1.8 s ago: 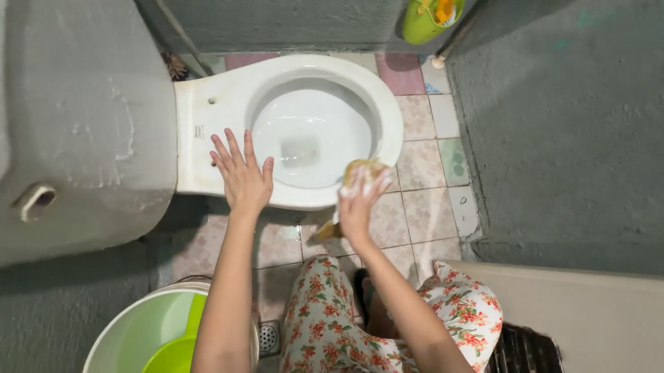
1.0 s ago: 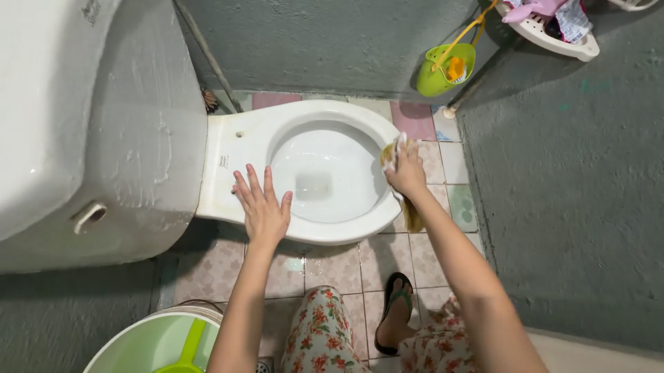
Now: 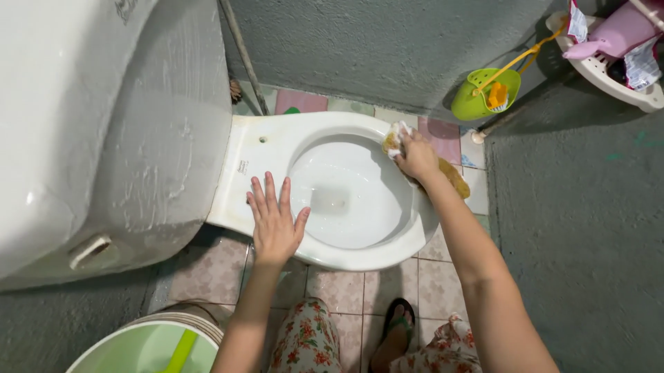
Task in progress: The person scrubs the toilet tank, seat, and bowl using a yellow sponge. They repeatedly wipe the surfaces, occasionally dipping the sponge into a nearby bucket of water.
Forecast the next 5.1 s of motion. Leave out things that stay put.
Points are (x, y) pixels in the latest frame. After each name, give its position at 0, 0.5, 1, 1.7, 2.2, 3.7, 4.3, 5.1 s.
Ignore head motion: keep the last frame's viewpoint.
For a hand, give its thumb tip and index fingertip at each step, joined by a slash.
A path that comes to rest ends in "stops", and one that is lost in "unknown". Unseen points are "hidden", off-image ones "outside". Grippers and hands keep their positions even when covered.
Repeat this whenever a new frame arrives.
yellow sponge pad: (417, 157) (425, 172) (423, 213) (285, 244) (266, 228) (253, 216) (272, 176) (284, 160)
left hand: (307, 210)/(284, 179) (305, 209)/(282, 178) (302, 210)/(280, 180) (296, 256)/(278, 224) (283, 235)/(269, 207) (274, 209)/(270, 185) (297, 169)/(302, 146) (295, 164)/(311, 136)
right hand: (397, 159)/(405, 132) (406, 171)/(422, 144) (414, 199)/(437, 179) (307, 203)/(299, 197) (379, 251)/(393, 227) (371, 253)/(395, 227) (367, 253)/(393, 225) (367, 260)/(394, 229)

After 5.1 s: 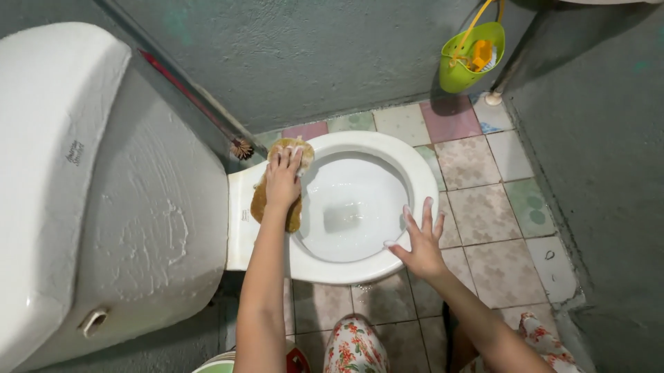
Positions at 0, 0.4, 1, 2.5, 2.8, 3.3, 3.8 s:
yellow sponge pad: (283, 182) (279, 195) (279, 202) (315, 255) (265, 253) (361, 265) (424, 223)
left hand: (294, 182)/(299, 152) (291, 191)/(291, 163) (289, 198)/(286, 171) (309, 279)/(312, 267) (251, 271)/(250, 258) (277, 234)/(261, 223) (284, 226)/(262, 215)
right hand: (388, 248)/(406, 211) (389, 246)/(408, 207) (388, 244)/(407, 205) (325, 271)/(330, 236) (284, 273)/(269, 248) (380, 280)/(360, 269) (426, 252)/(417, 225)

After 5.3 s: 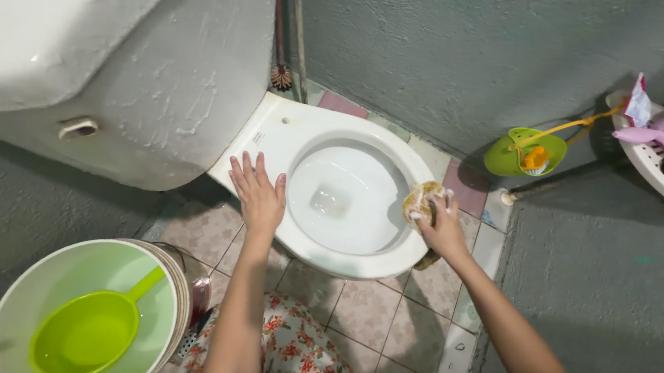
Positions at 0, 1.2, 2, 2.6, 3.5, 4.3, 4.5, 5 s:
yellow sponge pad: (424, 212) (384, 138) (318, 125) (414, 166) (421, 165) (432, 204) (427, 181) (435, 214)
right hand: (415, 216)/(432, 195) (390, 154)/(382, 136) (310, 157)/(301, 158) (408, 180)/(415, 157) (408, 180)/(420, 157) (419, 208)/(435, 186) (415, 193)/(429, 171) (420, 218)/(442, 200)

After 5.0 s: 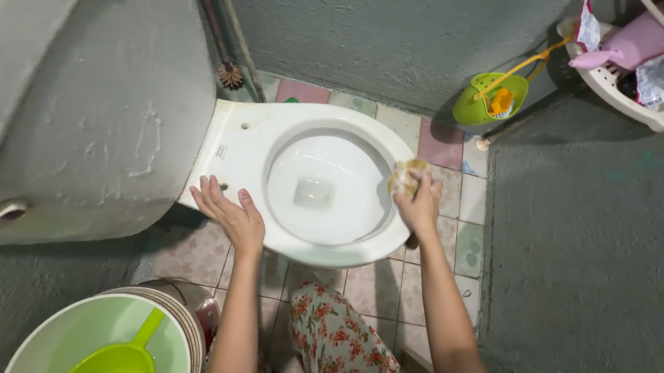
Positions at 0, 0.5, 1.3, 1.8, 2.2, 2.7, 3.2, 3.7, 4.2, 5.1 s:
yellow sponge pad: (410, 186) (409, 195) (334, 114) (349, 117) (376, 133) (401, 167) (359, 257) (335, 255) (335, 255) (253, 225)
left hand: (243, 190)/(212, 178) (245, 191)/(214, 179) (250, 193)/(219, 180) (247, 194)/(214, 181) (246, 194)/(212, 182) (242, 194)/(208, 184) (242, 194)/(210, 182) (240, 198)/(211, 183) (241, 199)/(213, 183) (253, 211)/(235, 196)
right hand: (397, 194)/(414, 171) (395, 204)/(413, 179) (329, 131)/(319, 118) (335, 129)/(327, 123) (368, 137)/(361, 122) (393, 189)/(403, 164) (335, 272)/(334, 254) (307, 273)/(303, 240) (304, 275)/(303, 241) (269, 208)/(275, 174)

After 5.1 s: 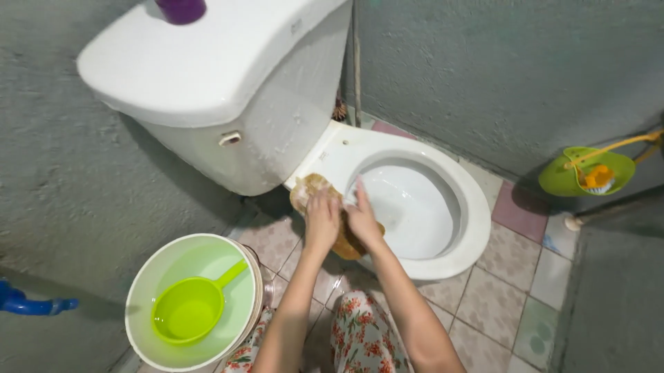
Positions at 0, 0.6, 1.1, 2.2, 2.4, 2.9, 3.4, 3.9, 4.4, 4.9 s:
yellow sponge pad: (332, 213) (330, 209) (316, 206) (337, 165) (328, 176) (266, 162) (257, 158) (265, 155) (288, 128) (314, 83)
left hand: (337, 200)/(325, 185) (346, 216)/(338, 186) (334, 197)/(325, 173) (349, 156)/(351, 144) (341, 161)/(349, 147) (291, 164)/(292, 141) (285, 160)/(286, 136) (290, 159)/(293, 134) (305, 138)/(304, 120) (332, 97)/(329, 84)
right hand: (348, 203)/(360, 178) (448, 234)/(477, 213) (451, 235)/(478, 211) (463, 241)/(482, 229) (463, 236)/(482, 225) (459, 232)/(477, 222) (458, 233)/(475, 222) (459, 233)/(476, 223) (456, 236)/(473, 226) (456, 241)/(474, 231)

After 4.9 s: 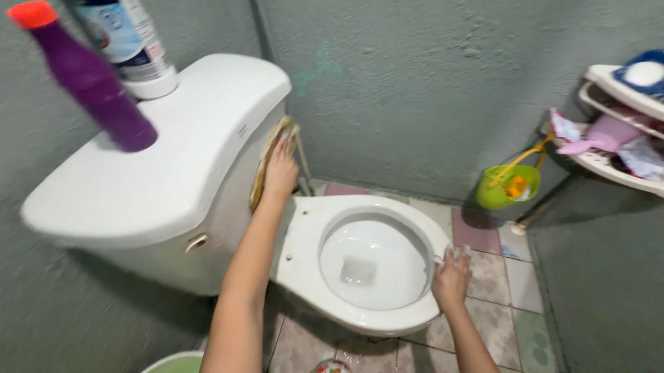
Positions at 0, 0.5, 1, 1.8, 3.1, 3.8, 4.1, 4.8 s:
yellow sponge pad: (272, 162) (268, 167) (265, 175) (232, 234) (133, 220) (193, 235) (391, 269) (474, 348)
left hand: (291, 169)/(286, 159) (288, 178)/(283, 165) (283, 180)/(279, 168) (258, 236)/(261, 212) (164, 209)/(152, 187) (219, 256)/(207, 239) (399, 279)/(394, 266) (423, 309)/(425, 291)
right hand: (439, 261)/(450, 247) (434, 259)/(446, 246) (433, 255)/(446, 241) (434, 252)/(446, 238) (436, 251)/(447, 237) (438, 255)/(449, 239) (451, 258)/(466, 245) (477, 353)/(482, 356)

